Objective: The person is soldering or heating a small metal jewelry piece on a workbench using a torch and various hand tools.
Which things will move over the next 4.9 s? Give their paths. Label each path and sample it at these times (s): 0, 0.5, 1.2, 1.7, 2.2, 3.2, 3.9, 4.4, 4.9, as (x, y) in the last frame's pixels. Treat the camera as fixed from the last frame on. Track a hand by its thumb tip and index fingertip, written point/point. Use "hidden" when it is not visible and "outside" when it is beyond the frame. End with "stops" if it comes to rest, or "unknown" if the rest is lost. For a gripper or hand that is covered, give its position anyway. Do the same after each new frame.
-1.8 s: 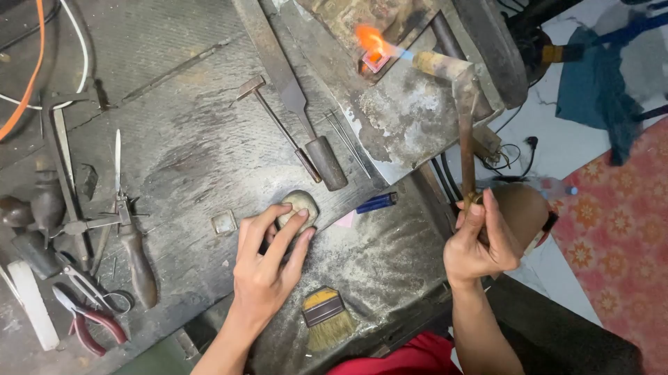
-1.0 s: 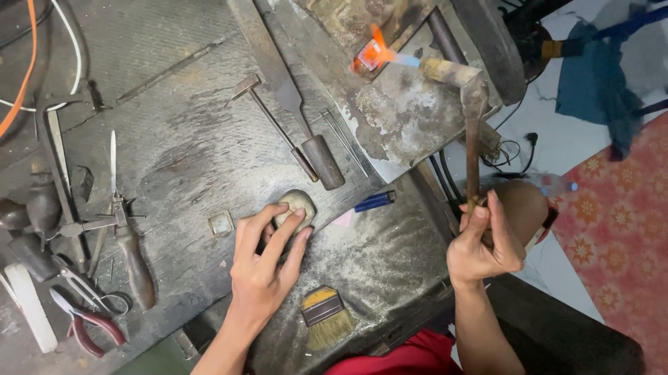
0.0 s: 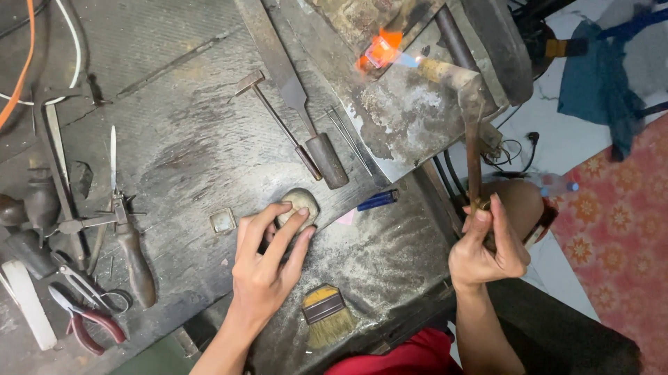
brass gas torch: (472, 144) (474, 143) (475, 143) (476, 143) (479, 138) (481, 136) (477, 126) (472, 124) (477, 126)
right hand: (485, 211)/(497, 198) (488, 208)/(499, 197) (487, 209)/(500, 198) (489, 209)/(501, 198) (491, 206)/(501, 195) (492, 204)/(502, 193) (491, 197)/(498, 186) stops

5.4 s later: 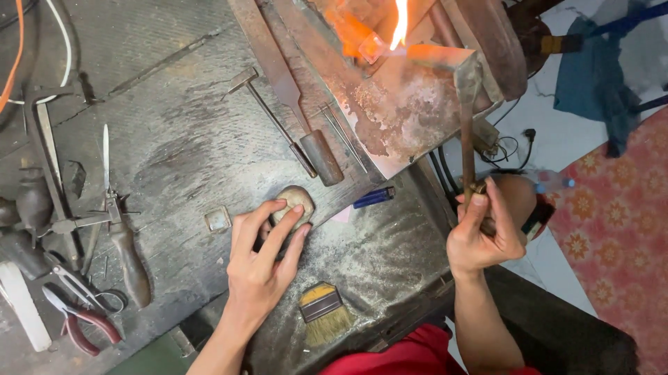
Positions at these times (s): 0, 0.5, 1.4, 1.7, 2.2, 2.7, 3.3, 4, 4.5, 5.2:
brass gas torch: (467, 125) (466, 125) (471, 130) (473, 129) (488, 130) (478, 121) (517, 73) (502, 10) outside outside
metal tweezers: (344, 138) (344, 138) (344, 138) (344, 138) (344, 138) (344, 138) (344, 138) (344, 138) (344, 138) (340, 112)
right hand: (484, 194)/(491, 182) (483, 194)/(491, 181) (487, 199)/(493, 186) (489, 199)/(495, 186) (495, 202)/(504, 190) (494, 194)/(499, 179) (537, 141)/(539, 128) unknown

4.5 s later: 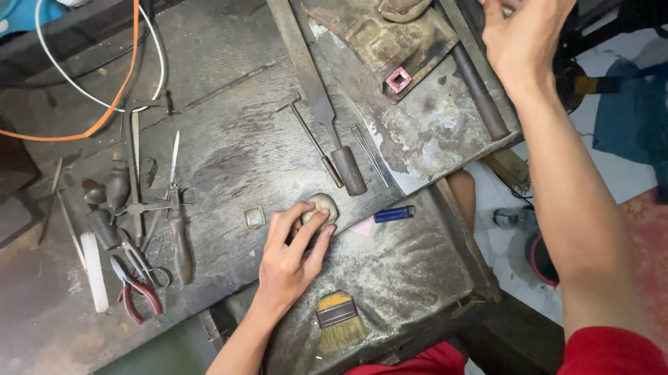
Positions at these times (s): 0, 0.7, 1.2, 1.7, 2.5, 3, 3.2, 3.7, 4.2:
metal tweezers: (371, 156) (368, 131) (376, 142) (446, 109) (445, 93) (442, 94) (441, 93) (442, 85) (439, 77)
right hand: outside (368, 173)/(366, 152) (390, 163)/(385, 150) (441, 112)/(450, 108) (442, 96)/(446, 88) (438, 95)/(443, 88) (437, 95)/(442, 88) (439, 85)/(443, 83) (436, 76)/(440, 75)

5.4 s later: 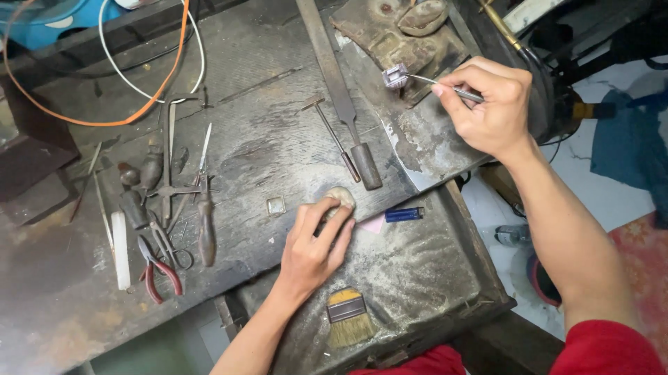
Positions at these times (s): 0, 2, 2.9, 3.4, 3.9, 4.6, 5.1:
metal tweezers: (444, 86) hidden hidden hidden hidden outside (116, 125)
square metal ring setting: (395, 76) outside hidden hidden outside outside (76, 135)
left hand: (352, 222)/(347, 207) (235, 279)/(225, 282) (237, 265)/(227, 270) (234, 266)/(228, 266) (233, 267)/(227, 271) (239, 259)/(223, 277) (233, 263)/(230, 260)
right hand: (434, 82)/(440, 86) outside unknown

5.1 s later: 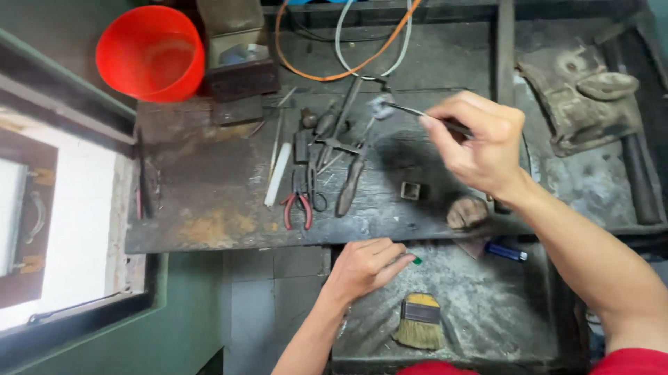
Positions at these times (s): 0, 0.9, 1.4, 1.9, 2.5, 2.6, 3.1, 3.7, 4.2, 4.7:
metal tweezers: (423, 115) (620, 160) (607, 174) (601, 185) (611, 188) (609, 184) (603, 186) (601, 192) (609, 194) (626, 197)
square metal ring setting: (381, 107) (584, 131) (591, 140) (591, 148) (594, 155) stops
left hand: (410, 258)/(405, 254) (421, 248)/(411, 245) (433, 249)/(422, 245) (433, 250)/(423, 248) stops
right hand: (425, 116)/(425, 120) (617, 154)/(614, 155) (606, 170)/(607, 172) (596, 180)/(603, 181) (605, 187)/(610, 191) (607, 185)/(611, 191) (599, 185)/(600, 189) (597, 191)/(600, 192) (603, 190)/(610, 192) (619, 195)/(629, 196)

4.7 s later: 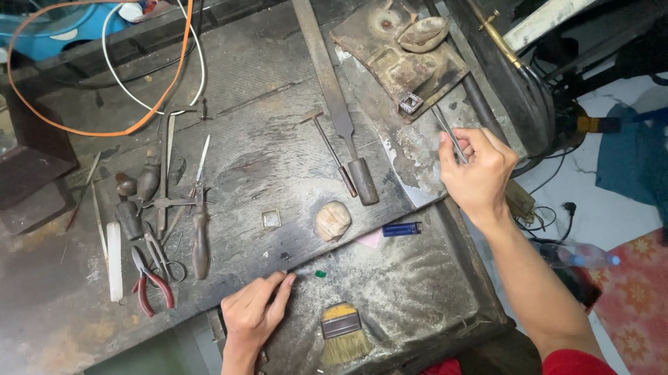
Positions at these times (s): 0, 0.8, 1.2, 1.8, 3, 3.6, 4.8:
metal tweezers: (450, 134) (443, 142) (436, 147) (433, 152) (432, 152) (425, 157) (423, 169)
left hand: (291, 275)/(283, 278) (291, 275)/(283, 278) (291, 275)/(283, 278) (290, 275)/(283, 277) (287, 279)/(279, 281) (286, 273)/(284, 267) (282, 230)/(270, 224)
right hand: (444, 134)/(452, 133) (440, 143)/(446, 143) (432, 148)/(438, 150) (428, 153)/(433, 150) (431, 152)/(435, 149) (423, 157)/(428, 154) (416, 160)/(419, 159)

